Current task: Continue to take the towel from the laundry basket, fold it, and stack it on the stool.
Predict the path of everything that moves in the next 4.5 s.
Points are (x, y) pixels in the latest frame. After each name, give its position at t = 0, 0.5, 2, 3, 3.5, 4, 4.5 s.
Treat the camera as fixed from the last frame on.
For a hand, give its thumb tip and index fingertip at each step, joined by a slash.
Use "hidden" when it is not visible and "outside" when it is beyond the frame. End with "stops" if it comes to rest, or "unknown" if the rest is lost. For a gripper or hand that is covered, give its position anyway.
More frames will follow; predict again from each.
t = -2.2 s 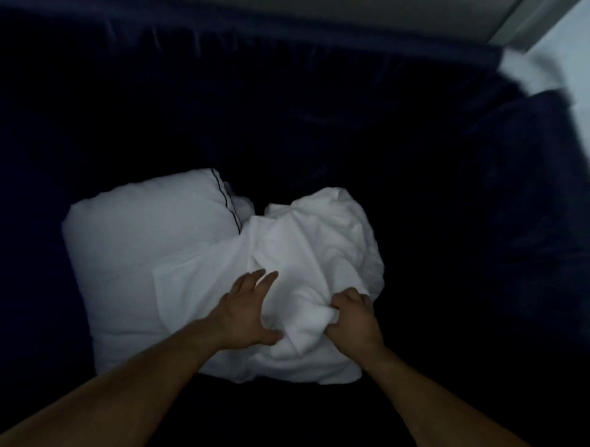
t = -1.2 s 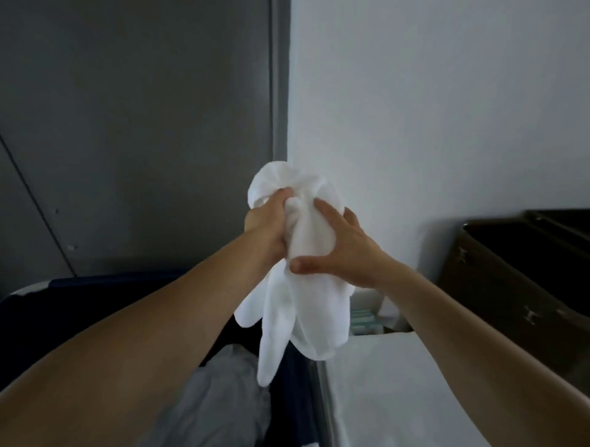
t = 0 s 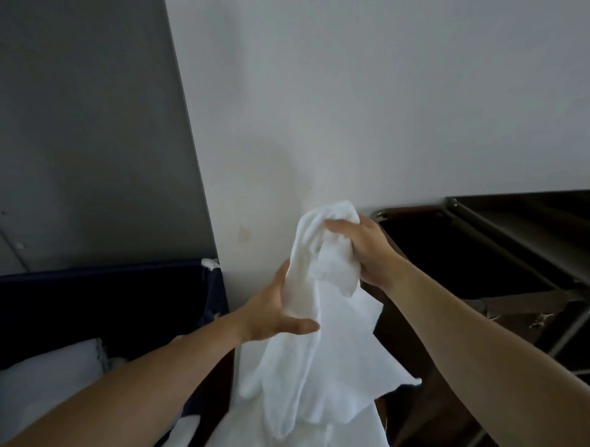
white towel: (323, 332) (267, 315) (303, 318) (292, 298) (286, 303) (264, 263) (304, 285)
left hand: (320, 325)/(304, 258) (251, 203)/(254, 217) (331, 198)/(322, 211) (295, 158)/(296, 176) (294, 185)/(298, 186) (250, 40)/(252, 55) (299, 145)/(313, 157)
right hand: (325, 227)/(320, 224) (338, 252)/(336, 230) (326, 194)/(329, 200) (293, 183)/(313, 189) (312, 156)/(342, 167) (309, 229)/(308, 236) (300, 135)/(302, 132)

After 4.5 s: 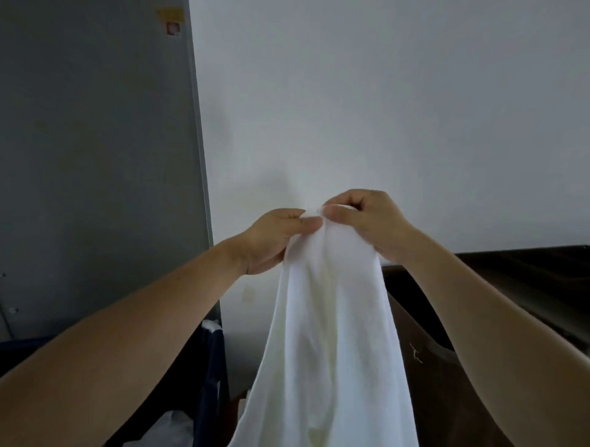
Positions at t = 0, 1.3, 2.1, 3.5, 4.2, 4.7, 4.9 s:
white towel: (330, 341) (352, 373) (314, 387) (308, 319) (297, 323) (296, 338) (297, 349)
left hand: (320, 221)/(330, 229) (332, 281)/(330, 289) (314, 271)/(305, 287) (303, 165)/(288, 185) (281, 163)/(281, 178) (261, 169)/(257, 188) (262, 195)/(246, 210)
right hand: (321, 214)/(322, 211) (350, 283)/(358, 278) (353, 310)/(338, 285) (325, 190)/(333, 177) (328, 292)/(348, 303) (346, 307)/(348, 322) (355, 328)/(355, 342)

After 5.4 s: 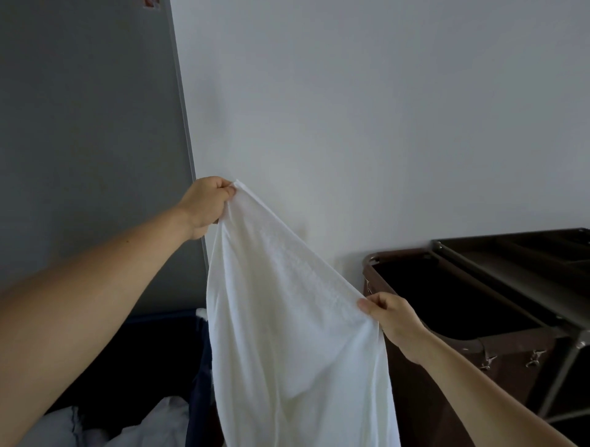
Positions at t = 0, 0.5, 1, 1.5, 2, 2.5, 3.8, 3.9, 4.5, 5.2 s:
white towel: (295, 341) (300, 348) (309, 372) (318, 379) (299, 337) (291, 358) (285, 384) (291, 382) (296, 370) (309, 373)
left hand: (232, 188)/(239, 195) (256, 210)/(265, 209) (311, 275)/(321, 253) (319, 281)/(316, 283) (264, 189)/(257, 199) (231, 223)/(224, 234) (291, 234)/(289, 241) (293, 236)/(291, 242) (250, 229)/(245, 238) (252, 242)/(263, 239)
right hand: (357, 303)/(360, 313) (320, 243)/(321, 252) (300, 266)/(303, 266) (324, 284)/(329, 279) (381, 284)/(380, 294) (387, 308)/(385, 309) (301, 286)/(306, 284) (303, 285)/(311, 293) (375, 349)/(377, 359) (405, 288)/(399, 294)

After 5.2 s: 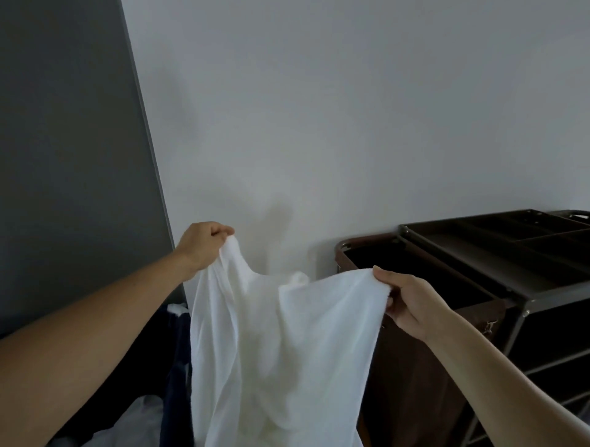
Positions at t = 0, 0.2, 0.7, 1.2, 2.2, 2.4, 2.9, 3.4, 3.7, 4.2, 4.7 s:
white towel: (281, 359) (281, 365) (279, 382) (277, 369) (247, 301) (258, 254) (267, 230) (275, 243) (267, 251) (267, 239) (275, 239)
left hand: (221, 232)/(232, 230) (237, 243)/(232, 224) (288, 260)/(280, 280) (270, 249)/(280, 243) (180, 169)/(192, 159) (146, 101)/(148, 103) (133, 81)/(134, 85) (136, 96)/(140, 101) (156, 127)/(162, 129) (159, 102)/(164, 100) (145, 155)/(151, 148)
right hand: (372, 271)/(367, 277) (359, 267)/(358, 269) (297, 267)/(293, 279) (327, 270)/(312, 264) (339, 279)/(349, 288) (349, 152)/(366, 164) (346, 64)/(354, 64) (360, 79)/(375, 75) (368, 106)/(371, 113) (349, 89)/(353, 94) (367, 133)/(370, 136)

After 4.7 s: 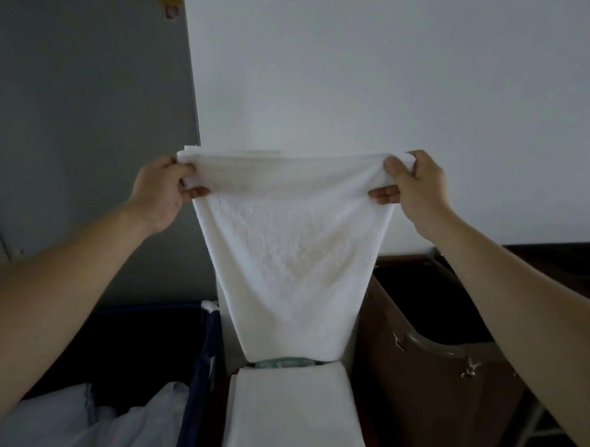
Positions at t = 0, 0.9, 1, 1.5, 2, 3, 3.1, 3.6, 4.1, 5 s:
white towel: (295, 249) outside outside outside outside (295, 445) (297, 435) outside (298, 446) (296, 431)
left hand: (194, 171)/(199, 165) (175, 435)/(186, 436) (195, 398)/(201, 401) (244, 401)/(241, 407) (244, 383)/(236, 382) (244, 446)/outside (245, 422)/(229, 436) outside (241, 390)/(236, 393) outside/(268, 442)
right hand: (387, 158)/(392, 160) (380, 422)/(387, 435) (366, 386)/(372, 399) (340, 404)/(347, 411) (340, 384)/(347, 387) (346, 441)/outside (343, 414)/(359, 422) (358, 446)/outside (344, 393)/(353, 399) outside/(350, 422)

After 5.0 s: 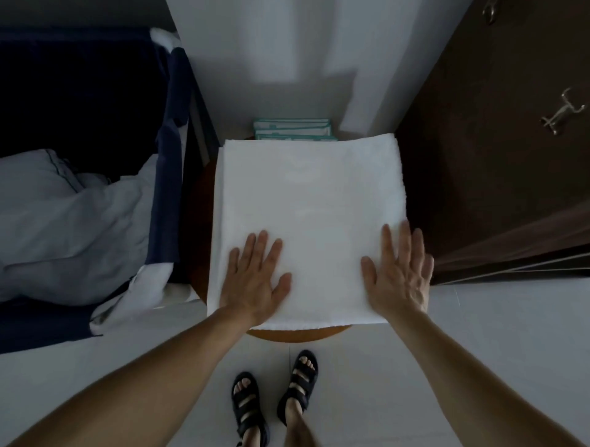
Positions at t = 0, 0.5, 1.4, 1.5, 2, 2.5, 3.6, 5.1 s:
white towel: (83, 240) (83, 240) (83, 240) (83, 240) (83, 240) (82, 209) outside (293, 178)
left hand: (287, 272)/(276, 237) (253, 237)/(241, 200) outside outside (75, 249)/(50, 216) (64, 217)/(73, 216) outside outside
right hand: (365, 258)/(390, 225) (332, 248)/(343, 215) (37, 201)/(57, 167) (46, 209)/(66, 180) (97, 239)/(113, 220) (76, 231)/(100, 202) unknown

